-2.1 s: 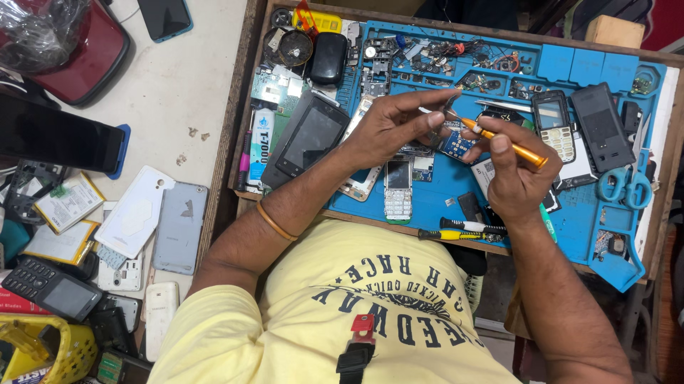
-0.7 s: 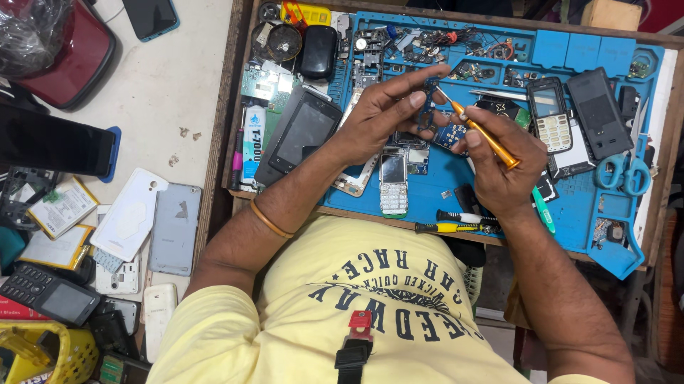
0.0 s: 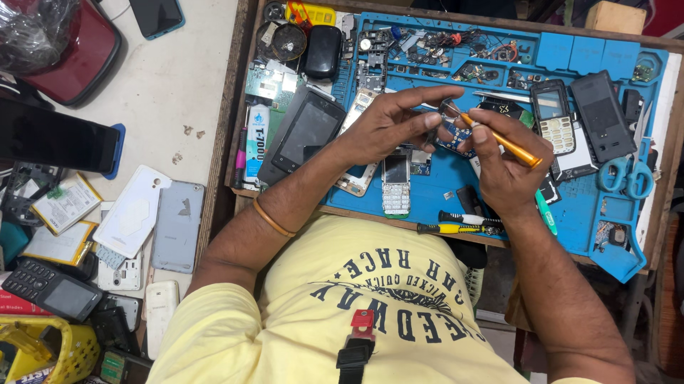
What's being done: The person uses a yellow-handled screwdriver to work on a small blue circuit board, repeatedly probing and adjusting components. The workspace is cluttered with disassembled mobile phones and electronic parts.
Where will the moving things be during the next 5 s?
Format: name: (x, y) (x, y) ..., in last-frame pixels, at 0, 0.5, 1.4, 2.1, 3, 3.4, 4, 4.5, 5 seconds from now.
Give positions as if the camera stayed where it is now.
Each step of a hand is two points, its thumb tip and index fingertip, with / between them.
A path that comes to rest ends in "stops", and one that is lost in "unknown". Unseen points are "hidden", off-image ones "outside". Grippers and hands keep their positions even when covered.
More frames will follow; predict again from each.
yellow-handled screwdriver: (498, 139) (493, 139) (487, 140) (498, 137) (489, 147) (477, 153) (458, 170) (484, 148) (498, 153)
small narrow dark circuit strip: (441, 113) (415, 84) (428, 99) (441, 100) (415, 73) (422, 86) (436, 91) (437, 96) (444, 113)
left hand: (434, 121)/(456, 90) (405, 75)/(423, 48) (418, 93)/(442, 64) (438, 130)/(453, 70) (407, 83)/(426, 69) (414, 99)/(432, 88) (425, 108)/(438, 97) (427, 97)/(436, 73) (437, 128)/(457, 97)
right hand: (477, 130)/(474, 114) (475, 131)/(472, 113) (465, 131)/(462, 114) (476, 129)/(471, 114) (468, 138)/(468, 120) (456, 146)/(455, 128) (434, 153)/(437, 138) (461, 142)/(462, 127) (475, 146)/(473, 128)

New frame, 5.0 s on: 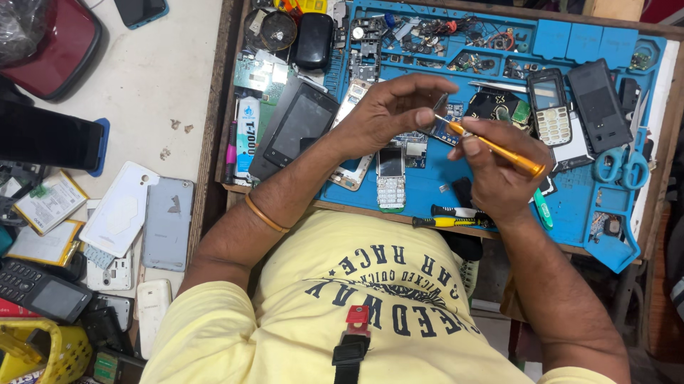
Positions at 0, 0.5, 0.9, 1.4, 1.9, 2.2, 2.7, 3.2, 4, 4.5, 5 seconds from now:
yellow-handled screwdriver: (493, 147) (494, 146) (446, 153) (411, 181) (520, 106) (524, 111) (507, 117) (501, 126) (491, 144) (506, 147) (499, 139)
blue circuit board: (442, 129) (442, 129) (442, 129) (442, 129) (442, 129) (472, 124) (473, 119) (481, 127) (459, 110) (452, 95) (459, 97)
small narrow dark circuit strip: (437, 106) (405, 152) (381, 186) hidden hidden hidden hidden hidden hidden hidden hidden
left hand: (430, 121)/(451, 89) (425, 103)/(449, 100) (381, 47)/(395, 54) (385, 47)/(400, 43) (427, 102)/(432, 106) (430, 93)/(427, 99) (428, 90)/(423, 101) (438, 105)/(422, 117) unknown
right hand: (469, 140)/(468, 122) (471, 137)/(476, 115) (417, 160)/(414, 147) (390, 193)/(385, 173) (477, 110)/(498, 85) (481, 114)/(498, 85) (459, 131)/(483, 94) (458, 129)/(475, 101) (455, 144)/(467, 119) (469, 147)/(483, 123) (464, 143)/(475, 119)

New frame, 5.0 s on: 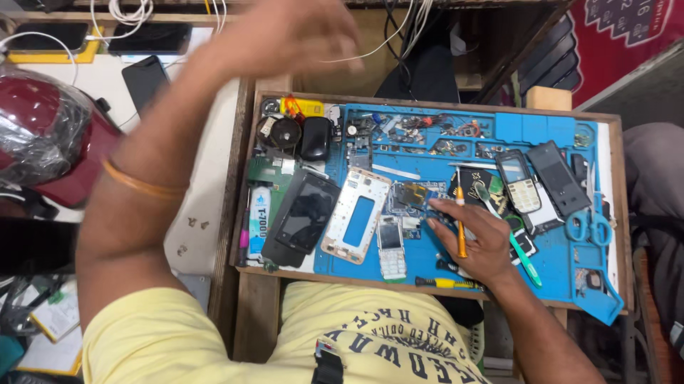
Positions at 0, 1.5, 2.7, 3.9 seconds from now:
yellow-handled screwdriver: (461, 217) (489, 211) (506, 179) (484, 209)
blue circuit board: (421, 199) (443, 210) (451, 178) (433, 202)
right hand: (433, 221)/(438, 201) (451, 214)/(469, 188) (465, 178)/(488, 160) (439, 213)/(463, 192)

